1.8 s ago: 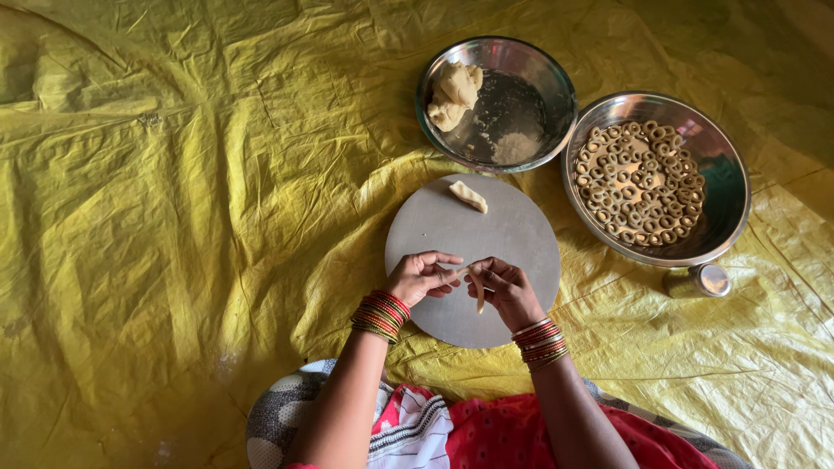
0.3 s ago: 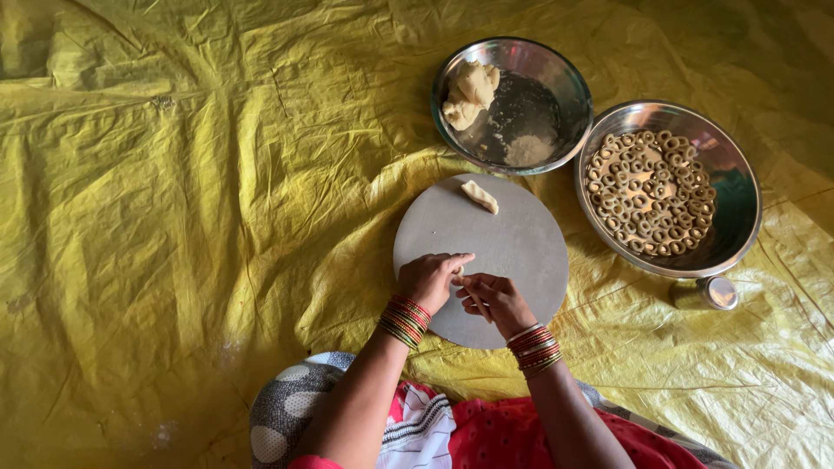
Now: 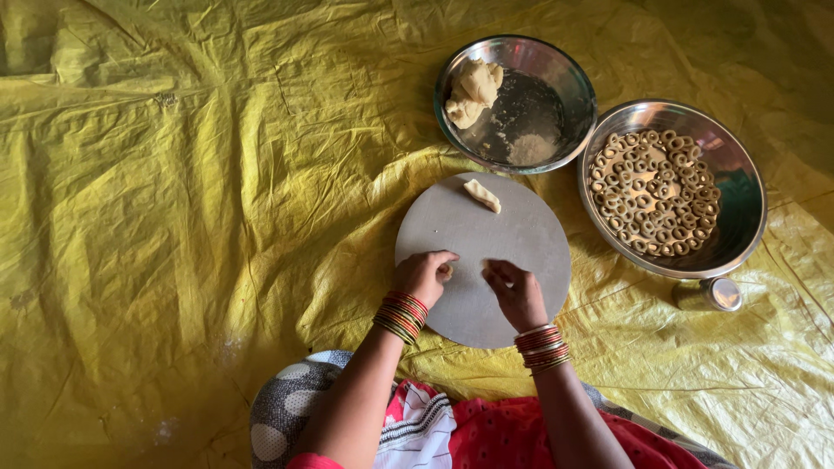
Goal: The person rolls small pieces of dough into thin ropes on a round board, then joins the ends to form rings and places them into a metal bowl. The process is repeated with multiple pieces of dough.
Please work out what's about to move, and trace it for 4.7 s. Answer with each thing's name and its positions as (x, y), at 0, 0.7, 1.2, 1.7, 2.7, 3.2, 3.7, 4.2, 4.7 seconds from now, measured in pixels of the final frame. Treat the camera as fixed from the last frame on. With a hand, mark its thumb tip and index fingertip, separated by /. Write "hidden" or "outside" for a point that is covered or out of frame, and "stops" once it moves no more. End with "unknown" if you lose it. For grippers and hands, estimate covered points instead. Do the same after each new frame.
thin dough rope: (486, 266) (509, 258) stops
small dough ring: (444, 270) (469, 274) (474, 279) (473, 277) (464, 282) (467, 279) (468, 270) (463, 277) (462, 283)
left hand: (443, 275)/(457, 259) (466, 282)/(467, 261) (464, 283)/(464, 246) (467, 291)/(466, 250) (465, 281)/(463, 253) (460, 274)/(458, 248) (462, 275)/(459, 249) (459, 276)/(461, 248) (460, 282)/(462, 254)
right hand: (485, 274)/(484, 262) (483, 274)/(474, 258) (478, 279)/(468, 274) (478, 276)/(471, 272) (474, 281)/(467, 276) (475, 279)/(467, 269) (475, 275)/(470, 263) (475, 278)/(469, 268) (470, 285)/(465, 274)

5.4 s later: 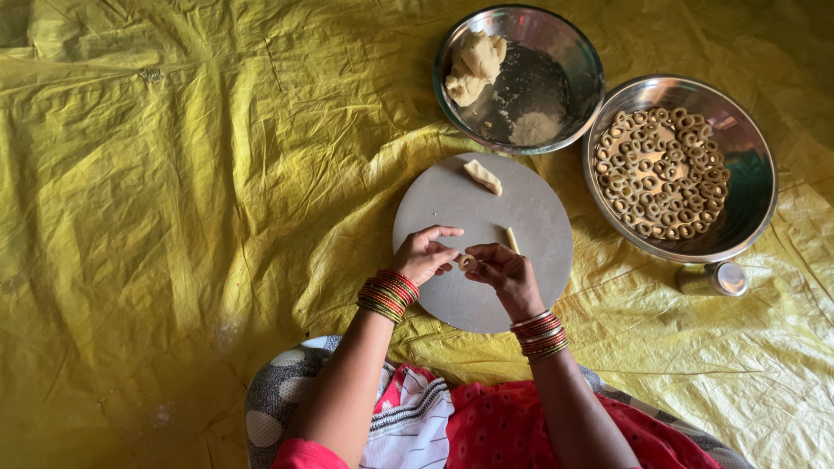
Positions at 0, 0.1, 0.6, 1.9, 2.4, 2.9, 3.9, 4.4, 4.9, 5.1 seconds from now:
thin dough rope: (513, 242) (513, 242) (513, 242) (513, 242) (513, 242) (513, 242) (513, 242) (513, 242) (506, 251) (480, 290)
left hand: (461, 256)/(463, 234) (463, 260)/(461, 236) (462, 261)/(465, 238) (462, 253)/(463, 244) (459, 261)/(459, 244) (462, 250)/(454, 233) (461, 255)/(457, 235) (452, 254)/(441, 234) (441, 259)/(435, 244) (440, 254)/(437, 242)
right hand: (476, 265)/(470, 252) (476, 265)/(470, 252) (474, 265)/(469, 248) (473, 266)/(469, 252) (466, 271)/(463, 254) (471, 265)/(468, 256) (486, 261)/(482, 254) (535, 241)/(553, 213) (507, 262)/(510, 252) (489, 278)/(498, 258)

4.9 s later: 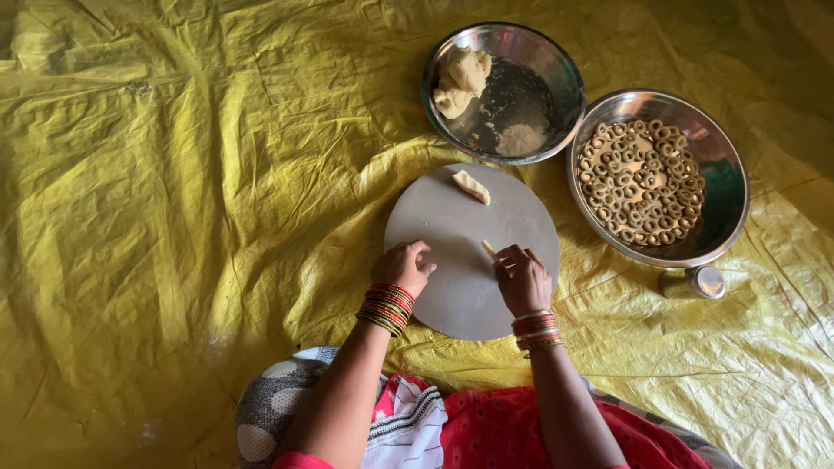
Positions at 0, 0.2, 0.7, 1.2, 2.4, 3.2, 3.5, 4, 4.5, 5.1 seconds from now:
thin dough rope: (495, 255) (472, 294) hidden hidden hidden hidden hidden (471, 297) (468, 288) (465, 278)
left hand: (432, 265)/(425, 251) (431, 261)/(427, 249) (428, 224)/(417, 211) (429, 224)/(416, 211) (420, 221)/(421, 211) (425, 226)/(422, 218) (429, 228)/(425, 220) (425, 228)/(423, 222) (429, 229)/(427, 222) (432, 228)/(428, 224)
right hand: (496, 267)/(499, 257) (480, 283)/(487, 263) (429, 293)/(453, 244) (463, 265)/(499, 224) (462, 267)/(499, 228) (422, 296)/(444, 249) (474, 252)/(517, 219) (476, 252)/(509, 219) (446, 269)/(483, 226) (456, 261)/(497, 222)

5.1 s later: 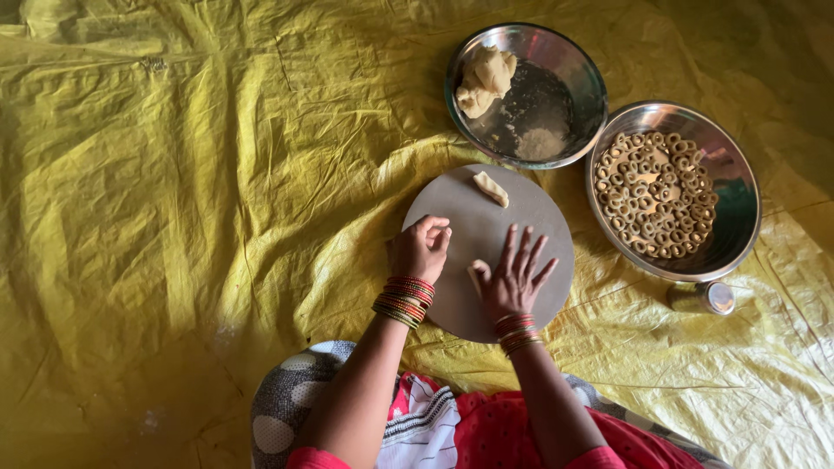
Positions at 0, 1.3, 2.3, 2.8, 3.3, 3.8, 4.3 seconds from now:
thin dough rope: (476, 281) (499, 284) (489, 317) (493, 316) (495, 316) (500, 297) (505, 279)
right hand: (468, 264)/(512, 227) (508, 251)/(536, 232) (434, 280)/(474, 246) (437, 281)/(477, 247) (436, 281)/(476, 246) (444, 275)/(485, 240) (511, 241)/(544, 221)

